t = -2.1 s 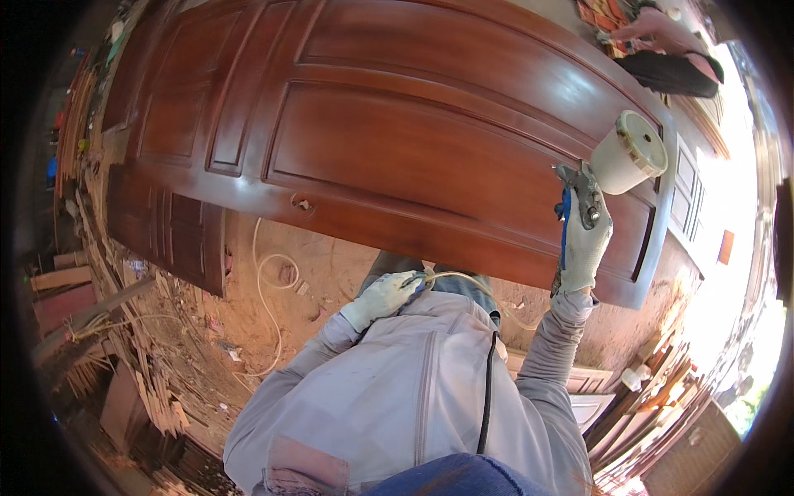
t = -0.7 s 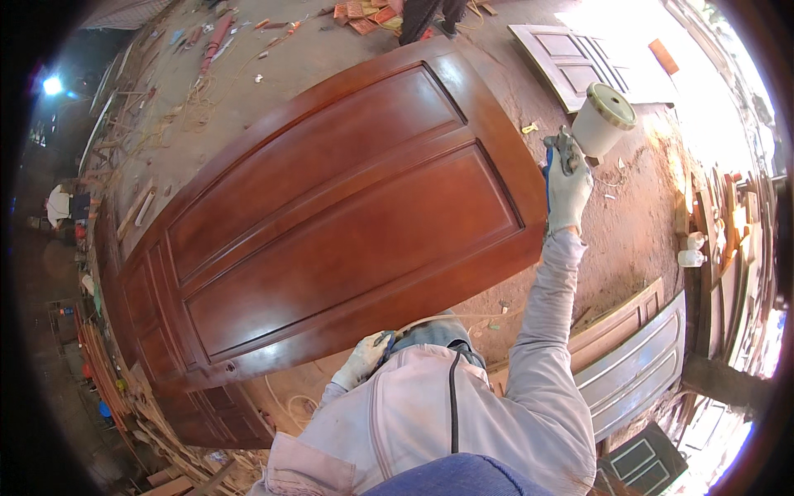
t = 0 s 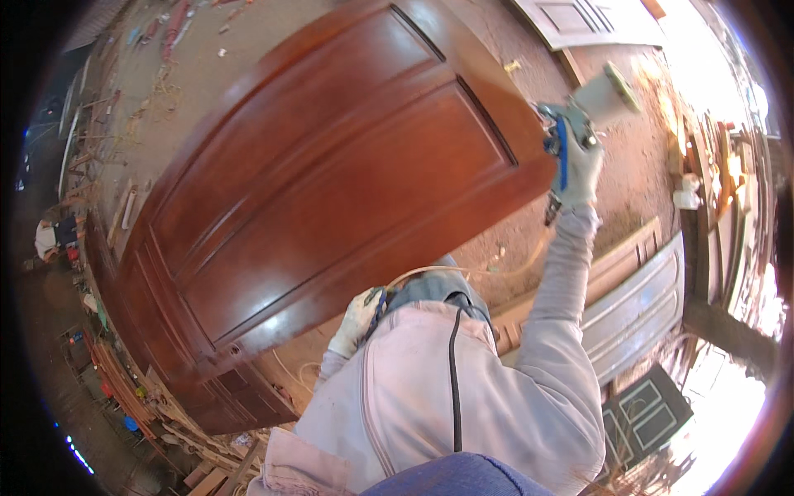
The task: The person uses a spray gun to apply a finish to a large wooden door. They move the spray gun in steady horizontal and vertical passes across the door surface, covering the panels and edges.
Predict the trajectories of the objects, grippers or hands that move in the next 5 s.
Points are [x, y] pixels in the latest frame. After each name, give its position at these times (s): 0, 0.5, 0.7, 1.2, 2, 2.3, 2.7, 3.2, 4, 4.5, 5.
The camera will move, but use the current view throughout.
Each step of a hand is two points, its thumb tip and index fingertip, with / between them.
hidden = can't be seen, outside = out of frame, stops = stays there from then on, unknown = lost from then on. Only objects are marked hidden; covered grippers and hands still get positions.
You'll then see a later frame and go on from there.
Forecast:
spray gun with white cup: [583, 114] [559, 319] [549, 338] [541, 326] [602, 63] [613, 125] [566, 17] outside [630, 108] [644, 161] [662, 143]
beige air hose: [459, 269] [459, 367] [461, 382] [477, 374] [609, 215] [627, 232] [622, 184] [595, 107] [624, 210] [629, 249] [637, 254]
left hand: [386, 298]/[388, 292] [404, 339]/[406, 334] [409, 351]/[411, 345] [421, 352]/[420, 346] [539, 276]/[529, 274] [553, 279]/[544, 278] [558, 252]/[549, 252] [555, 201]/[547, 203] [592, 239]/[583, 238] [584, 274]/[576, 267] [588, 268]/[579, 261]
right hand: [563, 122]/[564, 111] [536, 343]/[544, 324] [527, 364]/[533, 347] [527, 359]/[530, 334] [603, 97]/[592, 77] [625, 156]/[610, 137] [569, 48]/[554, 34] outside [646, 136]/[633, 122] [653, 192]/[642, 176] [661, 168]/[653, 154]

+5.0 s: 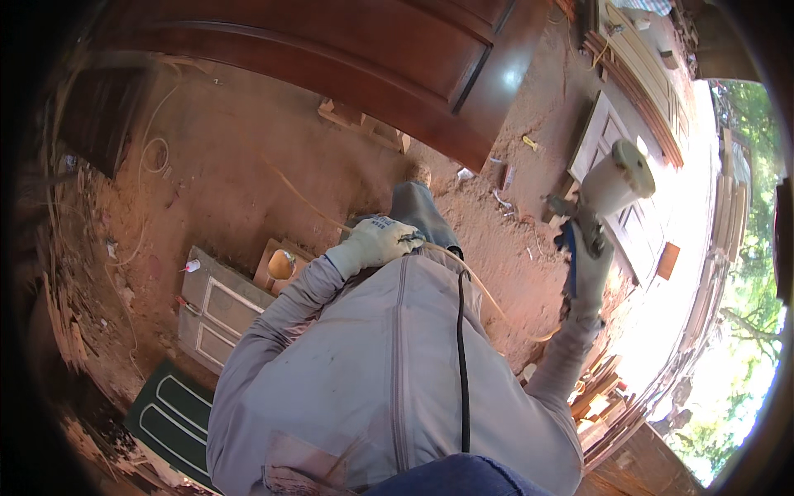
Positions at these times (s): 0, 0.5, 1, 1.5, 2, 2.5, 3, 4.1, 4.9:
spray gun with white cup: [595, 205] [550, 133] [438, 59] outside [244, 20] [129, 27] [112, 29] hidden hidden
beige air hose: [478, 283] [424, 238] [332, 197] [200, 120] [194, 139] [114, 123] [96, 113] [83, 75] [78, 78]
left hand: [418, 244]/[416, 238] [396, 234]/[392, 227] [300, 220]/[305, 214] [187, 163]/[195, 164] [191, 139]/[203, 135] [116, 146]/[122, 143] [100, 125]/[102, 123] [86, 98]/[90, 96] [79, 105]/[82, 108]
right hand: [576, 223]/[577, 208] [537, 159]/[532, 136] [416, 85]/[414, 73] [208, 23]/[216, 16] [227, 49]/[244, 32] [125, 46]/[130, 41] [108, 44]/[118, 34] unknown

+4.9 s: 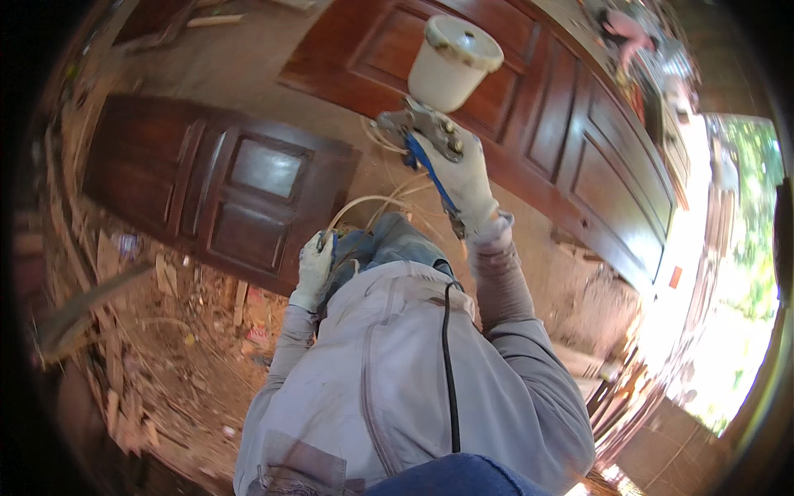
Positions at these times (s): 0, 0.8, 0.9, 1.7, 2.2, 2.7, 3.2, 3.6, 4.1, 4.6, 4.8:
spray gun with white cup: [434, 99] [641, 165] [637, 165] [643, 203] [655, 223] [642, 267] [641, 209] [605, 145] [477, 68] outside outside
beige air hose: [391, 201] [545, 228] [544, 227] [568, 244] [565, 243] [545, 271] [540, 231] [479, 187] [378, 174] [276, 106] [254, 59]
left hand: [332, 237]/[334, 239] [472, 251]/[461, 250] [476, 248]/[465, 247] [491, 238]/[482, 228] [484, 230]/[472, 223] [466, 232]/[457, 229] [472, 225]/[461, 222] [395, 193]/[386, 193] [291, 186]/[280, 181] [228, 159]/[220, 158] [216, 99]/[210, 100]
right hand: [418, 143]/[414, 116] [615, 191]/[620, 172] [614, 193]/[618, 174] [635, 228]/[634, 210] [641, 236]/[644, 227] [630, 264]/[632, 258] [626, 214]/[629, 202] [597, 172]/[593, 155] [484, 125]/[478, 93] [302, 31]/[297, 16] outside

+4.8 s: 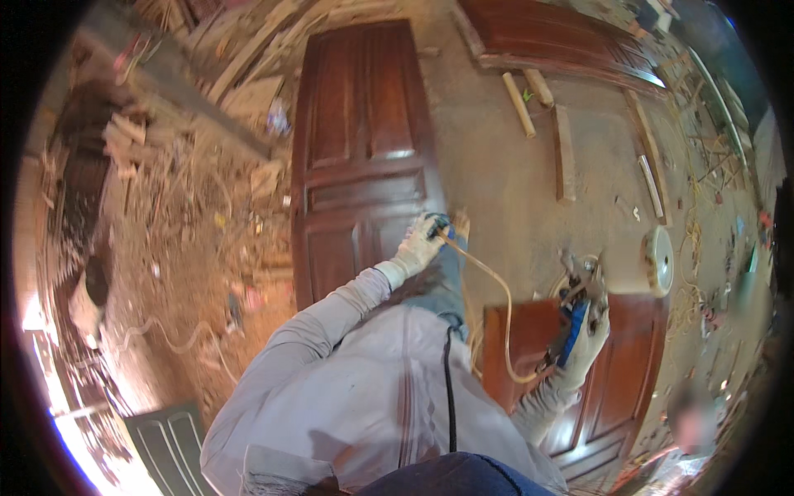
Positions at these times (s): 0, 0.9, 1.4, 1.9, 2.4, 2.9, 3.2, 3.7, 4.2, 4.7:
spray gun with white cup: [608, 270] [517, 84] [515, 5] [597, 86] [636, 155] [670, 192] [700, 227] [703, 256] stops
beige air hose: [502, 283] [589, 126] [571, 80] [631, 190] [634, 195] [680, 186] [685, 207] [695, 224] [707, 222] [702, 217]
left hand: [450, 234]/[446, 222] [518, 100]/[521, 109] [506, 10]/[513, 18] [593, 95]/[592, 95] [623, 158]/[622, 155] [658, 175]/[652, 188] [662, 187]/[653, 196] [647, 203]/[641, 201] [657, 234]/[653, 232] [649, 225]/[645, 224]
right hand: [581, 302]/[589, 282] [524, 123]/[528, 108] [563, 163]/[563, 164] [600, 152]/[609, 160] [606, 161]/[608, 167] [648, 172]/[659, 185] [665, 207]/[669, 230] [671, 233]/[668, 253] [680, 224]/[674, 241] [676, 225]/[670, 237]

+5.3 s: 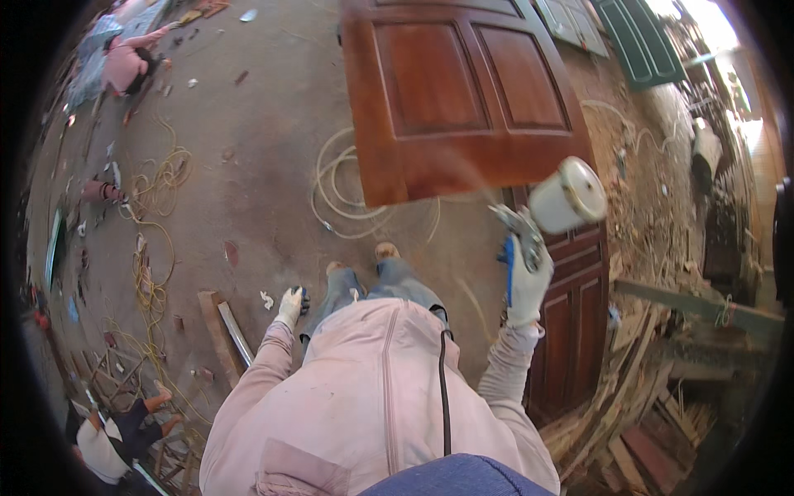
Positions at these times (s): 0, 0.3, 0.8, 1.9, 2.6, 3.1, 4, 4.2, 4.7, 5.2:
spray gun with white cup: [543, 215] [504, 217] [333, 244] [333, 191] stops
beige air hose: [474, 301] [347, 175] [337, 176] [366, 177] stops
left hand: [301, 286]/[303, 288] [313, 288]/[315, 291] [337, 309]/[336, 308] [382, 313]/[376, 314] [406, 357]/[411, 357] [371, 390]/[376, 386] [300, 386]/[304, 385] [291, 391]/[295, 389] [302, 401]/[305, 398] [313, 414]/[315, 412]
right hand: [516, 239]/[520, 220] [480, 262]/[480, 241] [366, 271]/[361, 270] [360, 244]/[356, 234] [312, 241]/[315, 235] [271, 300]/[274, 291] [317, 416]/[318, 413] [316, 427]/[319, 428] [339, 423]/[340, 424] [346, 427]/[348, 428]

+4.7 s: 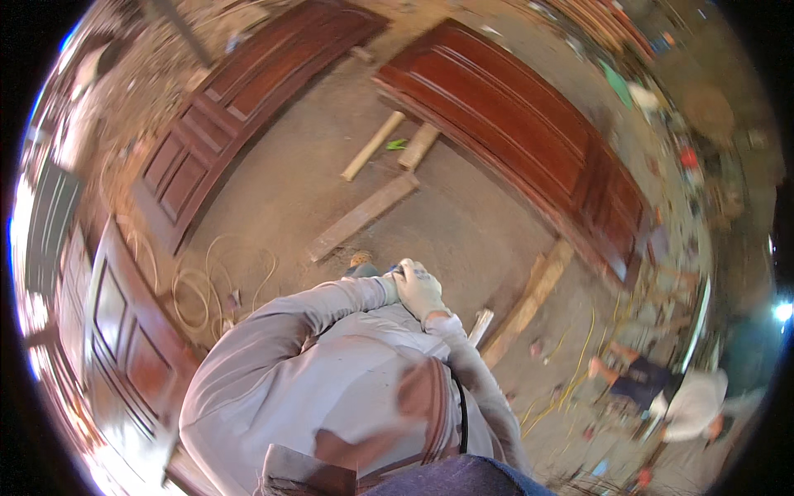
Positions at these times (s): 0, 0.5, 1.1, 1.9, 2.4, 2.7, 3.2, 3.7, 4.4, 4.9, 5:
large glossy reddish-brown panel door: [130, 366] [130, 366] [130, 366] [130, 366] [130, 366] [130, 366] [130, 366] [127, 391] [126, 408] [129, 412] [132, 415]
left hand: [420, 307]/[422, 301] [430, 287]/[432, 282] [445, 261]/[444, 256] [400, 299]/[395, 298] [324, 334]/[330, 331] [303, 408]/[308, 402] [311, 430]/[311, 426] [268, 444]/[266, 438] [193, 421]/[189, 412] [201, 425]/[198, 415] [204, 430]/[200, 419]
right hand: [394, 274]/[403, 267] [395, 264]/[401, 256] [395, 253]/[397, 245] [358, 308]/[351, 305] [368, 283]/[369, 287] [360, 302]/[368, 308] [266, 276]/[276, 280] unknown

